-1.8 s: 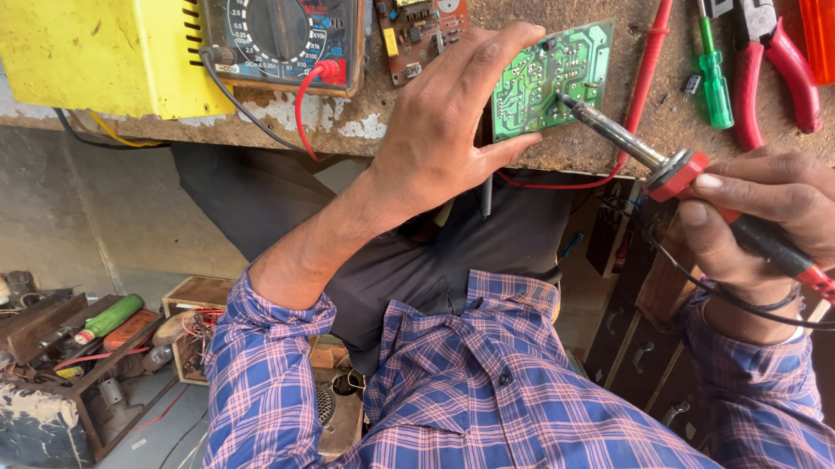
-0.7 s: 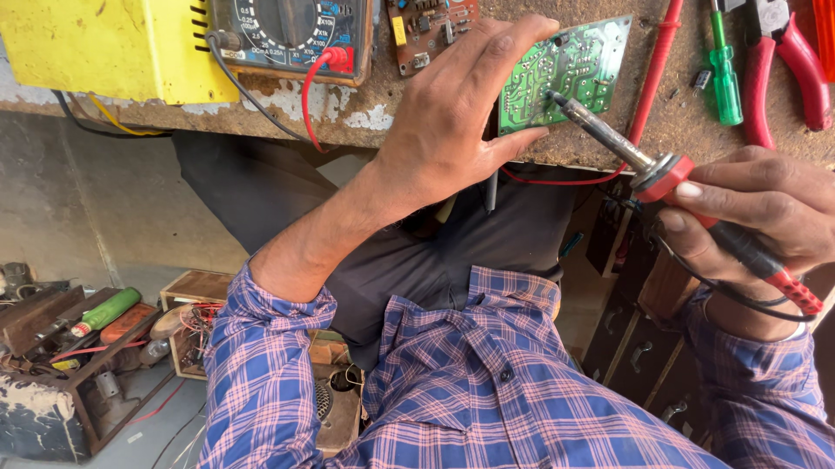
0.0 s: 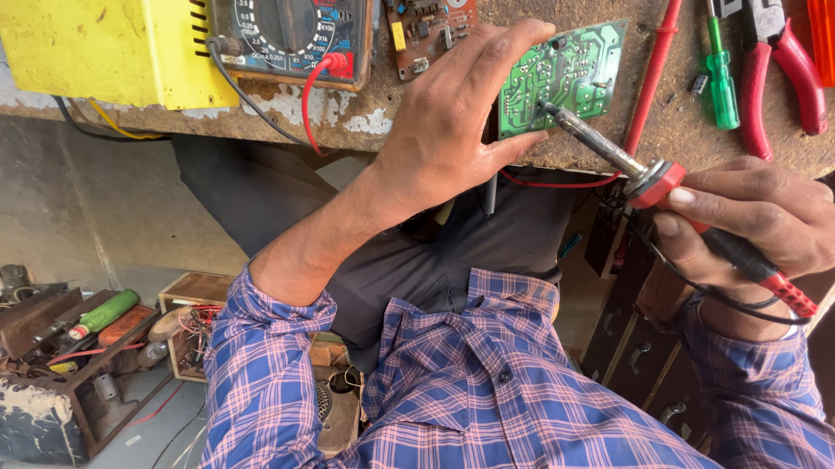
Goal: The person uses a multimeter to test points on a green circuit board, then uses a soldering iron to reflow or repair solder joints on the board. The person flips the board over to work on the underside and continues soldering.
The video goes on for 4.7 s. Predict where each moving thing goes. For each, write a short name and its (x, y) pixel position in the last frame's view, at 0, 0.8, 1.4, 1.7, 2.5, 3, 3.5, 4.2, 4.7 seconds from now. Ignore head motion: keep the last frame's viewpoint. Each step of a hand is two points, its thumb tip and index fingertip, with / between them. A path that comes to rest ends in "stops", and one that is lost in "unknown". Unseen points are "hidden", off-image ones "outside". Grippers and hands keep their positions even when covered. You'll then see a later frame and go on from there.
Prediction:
red and black soldering iron: (663, 186) (662, 188) (661, 189) (655, 190) (654, 192) (767, 166) outside outside (714, 158)
left hand: (540, 142)/(542, 33) (541, 144)/(544, 32) (542, 143)/(543, 34) (542, 145)/(541, 39) (542, 145)/(541, 36) (544, 144)/(545, 34) (548, 142)/(558, 21) (548, 135)/(555, 13) (525, 125)/outside
right hand: (655, 209)/(678, 193) (657, 214)/(677, 197) (652, 216)/(678, 200) (648, 211)/(672, 199) (653, 217)/(676, 201) (780, 174)/(772, 159) outside outside (726, 180)/(749, 164)

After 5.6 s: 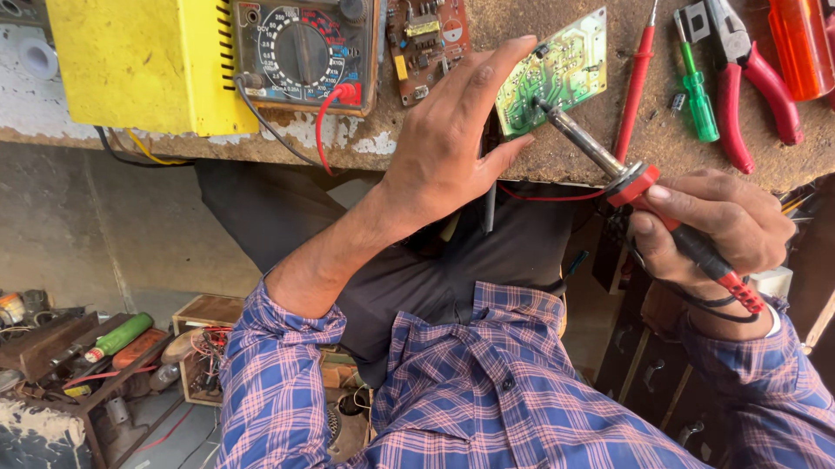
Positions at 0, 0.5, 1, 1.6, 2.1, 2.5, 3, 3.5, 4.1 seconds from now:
red and black soldering iron: (638, 188) (635, 185) (635, 190) (816, 117) hidden hidden hidden (645, 182) (645, 181)
left hand: (530, 142)/(518, 51) (531, 142)/(514, 58) (529, 144)/(512, 60) (525, 137)/(522, 40) (534, 135)/(538, 30) (536, 138)/(541, 31) (534, 141)/(529, 41) (528, 144)/(515, 54) (529, 149)/(512, 57)
right hand: (632, 209)/(653, 192) (626, 208)/(649, 197) (629, 216)/(654, 202) (817, 166)/(809, 154) outside outside outside (646, 204)/(670, 183) (653, 201)/(671, 181)

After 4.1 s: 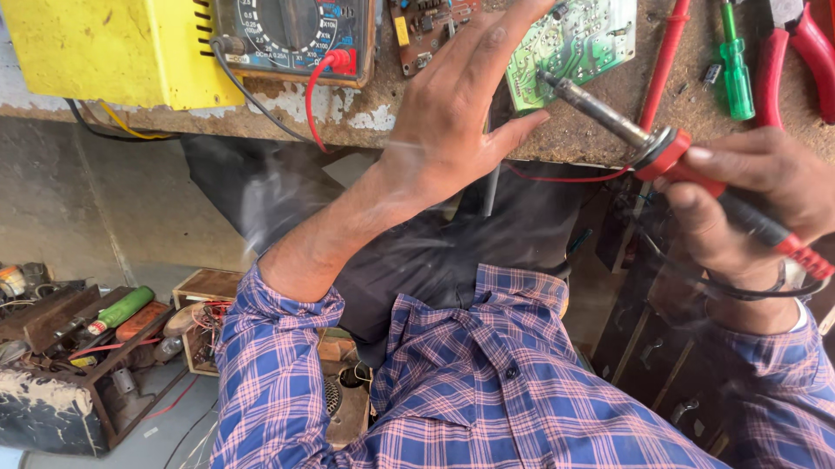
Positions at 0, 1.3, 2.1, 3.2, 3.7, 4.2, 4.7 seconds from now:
green circuit board: (570, 46) (591, 34) (585, 32) (576, 41) stops
red and black soldering iron: (669, 158) outside hidden (671, 154) (659, 157) (665, 151) (648, 166)
left hand: (543, 122)/(528, 15) (550, 109)/outside (547, 114)/outside (531, 114)/(525, 12) (535, 115)/(524, 24) stops
right hand: (677, 180)/(699, 157) outside unknown

